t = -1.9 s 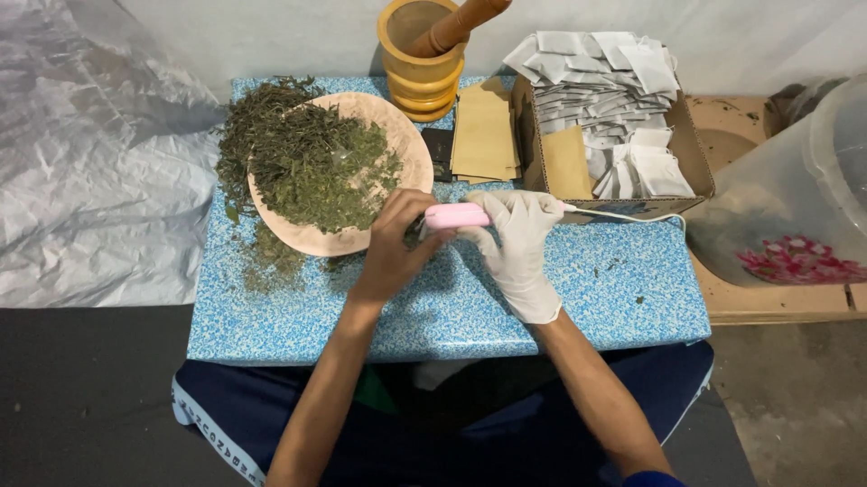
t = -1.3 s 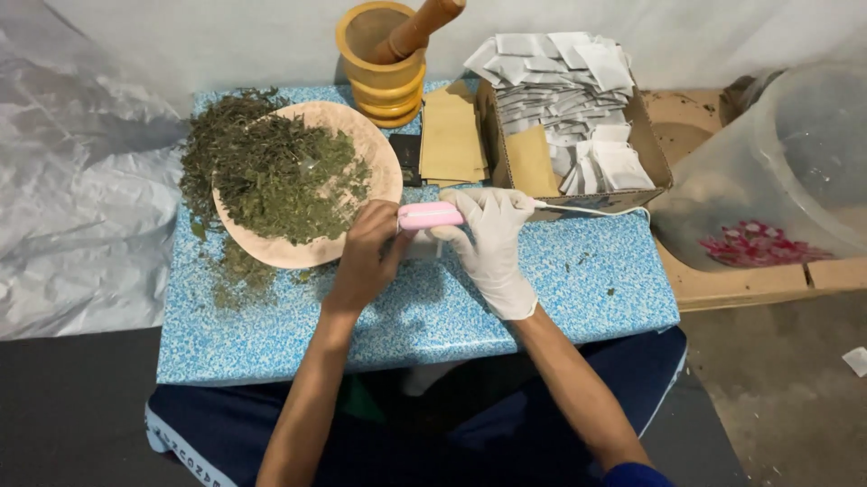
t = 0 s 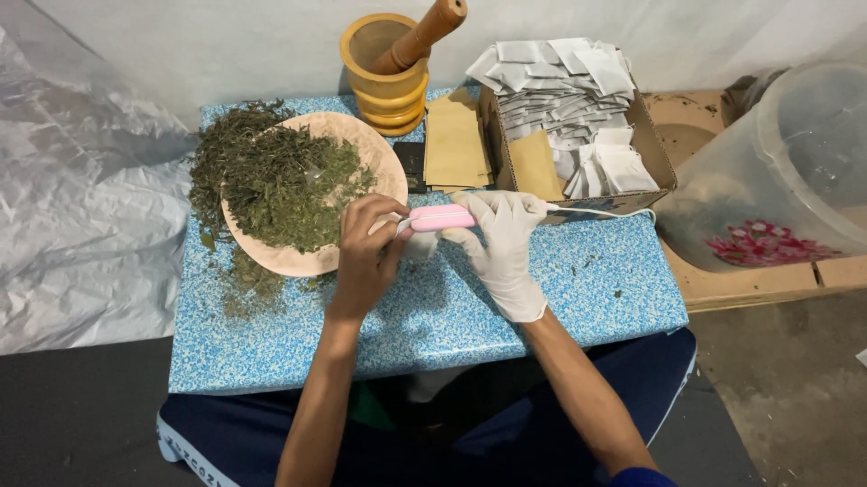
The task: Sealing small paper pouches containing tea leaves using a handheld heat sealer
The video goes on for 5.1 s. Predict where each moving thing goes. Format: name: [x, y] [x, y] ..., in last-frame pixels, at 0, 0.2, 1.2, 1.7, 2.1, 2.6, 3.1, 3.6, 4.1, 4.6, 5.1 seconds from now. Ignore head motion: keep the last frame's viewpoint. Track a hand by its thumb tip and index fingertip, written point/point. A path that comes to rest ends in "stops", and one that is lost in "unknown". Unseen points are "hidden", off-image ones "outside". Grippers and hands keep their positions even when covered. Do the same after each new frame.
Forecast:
pink handheld heat sealer: [465, 215] [466, 215] [510, 199] [497, 207] [491, 209] [488, 208] [463, 215] [466, 219] [467, 217] [467, 215] [458, 223]
white paper tea pouch: [419, 241] [420, 240] [384, 227] [399, 229] [408, 230] [416, 234] [419, 237] [421, 237] [422, 233] stops
left hand: [416, 223]/[401, 244] [414, 224]/[399, 245] [373, 217]/[378, 224] [392, 220]/[392, 230] [400, 222]/[401, 235] [407, 223]/[404, 238] [418, 231]/[411, 236] [414, 231]/[409, 233] [415, 229]/[408, 236] [420, 230]/[409, 237] [407, 224]/[408, 233]
right hand: [435, 235]/[451, 192] [436, 234]/[453, 193] [478, 214]/[499, 179] [466, 230]/[489, 175] [460, 230]/[486, 172] [453, 230]/[481, 171] [429, 245]/[451, 181] [435, 247]/[456, 187] [432, 244]/[455, 183] [439, 242]/[460, 181] [425, 251]/[448, 191]

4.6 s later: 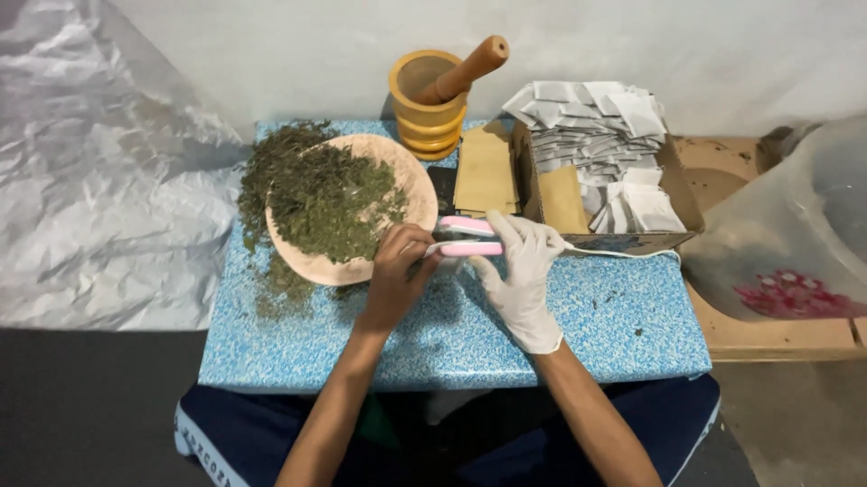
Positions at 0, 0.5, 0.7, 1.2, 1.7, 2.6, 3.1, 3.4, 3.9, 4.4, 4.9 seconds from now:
pink handheld heat sealer: [493, 238] [484, 246] [486, 244] [488, 241] [487, 242] [483, 247] [471, 257] [469, 256] [468, 255] [479, 249] [482, 250]
left hand: [447, 249]/[436, 256] [435, 243]/[435, 252] [437, 245]/[442, 247] [438, 244]/[452, 244] [440, 249]/[455, 244] [447, 253]/[452, 247] [459, 273]/[453, 254] [454, 268]/[450, 253] [455, 268]/[453, 253] [459, 261]/[450, 254] [445, 252]/[447, 257]
right hand: [465, 261]/[489, 207] [451, 270]/[476, 215] [456, 268]/[481, 213] [456, 263]/[480, 212] [453, 262]/[477, 215] [454, 266]/[471, 223] [440, 275]/[457, 240] [443, 277]/[455, 235] [441, 274]/[454, 237] [450, 269]/[467, 231] [451, 273]/[468, 231]

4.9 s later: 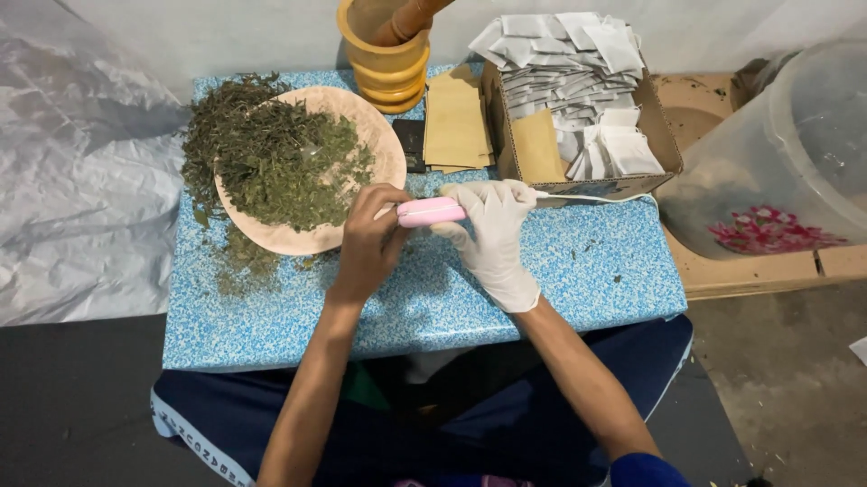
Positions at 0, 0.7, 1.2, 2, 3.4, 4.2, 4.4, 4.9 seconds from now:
pink handheld heat sealer: [455, 208] [459, 207] [465, 205] [504, 186] [486, 184] [463, 186] [460, 191] [462, 195]
white paper tea pouch: [408, 221] [415, 230] [416, 227] [370, 205] [429, 202] [425, 195] [425, 210] [423, 216]
left hand: [417, 212]/[419, 217] [413, 212]/[406, 220] [410, 209]/[411, 217] [355, 196]/[367, 202] [416, 194]/[429, 195] [411, 200]/[424, 199] [409, 202]/[422, 203] [415, 201]/[427, 211]
right hand: [423, 235]/[439, 187] [427, 229]/[447, 188] [431, 223]/[452, 186] [474, 200]/[488, 165] [453, 210]/[482, 151] [426, 208]/[455, 156] [427, 213]/[452, 163] [430, 216]/[451, 168]

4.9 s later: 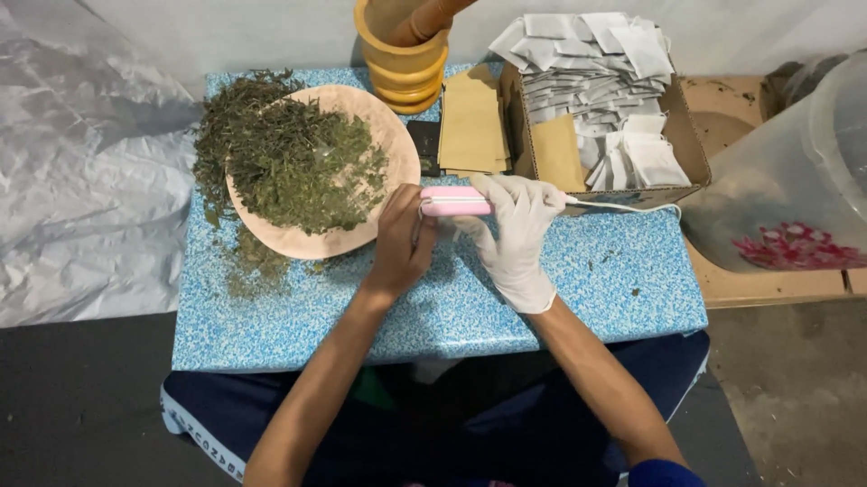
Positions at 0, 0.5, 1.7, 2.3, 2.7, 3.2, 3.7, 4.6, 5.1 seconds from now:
pink handheld heat sealer: [481, 200] [481, 201] [471, 207] [472, 207] [482, 200] [490, 197] [495, 194] [506, 192] [513, 189]
white paper tea pouch: [440, 221] [445, 223] hidden hidden [449, 218] [446, 217] [447, 214] [441, 205] [440, 201]
left hand: [432, 205]/[444, 215] [436, 207]/[445, 217] [445, 218]/[441, 209] [452, 217]/[446, 206] [436, 211]/[448, 205] [435, 198]/[439, 208] [436, 195]/[442, 204] [425, 190]/[432, 202] [417, 187]/[427, 198]
right hand: [447, 222]/[471, 171] [448, 223]/[470, 171] [441, 230]/[456, 184] [443, 228]/[456, 180] [447, 221]/[471, 176] [455, 222]/[480, 173] [458, 215]/[485, 168] [465, 215]/[493, 166] [473, 211]/[503, 165]

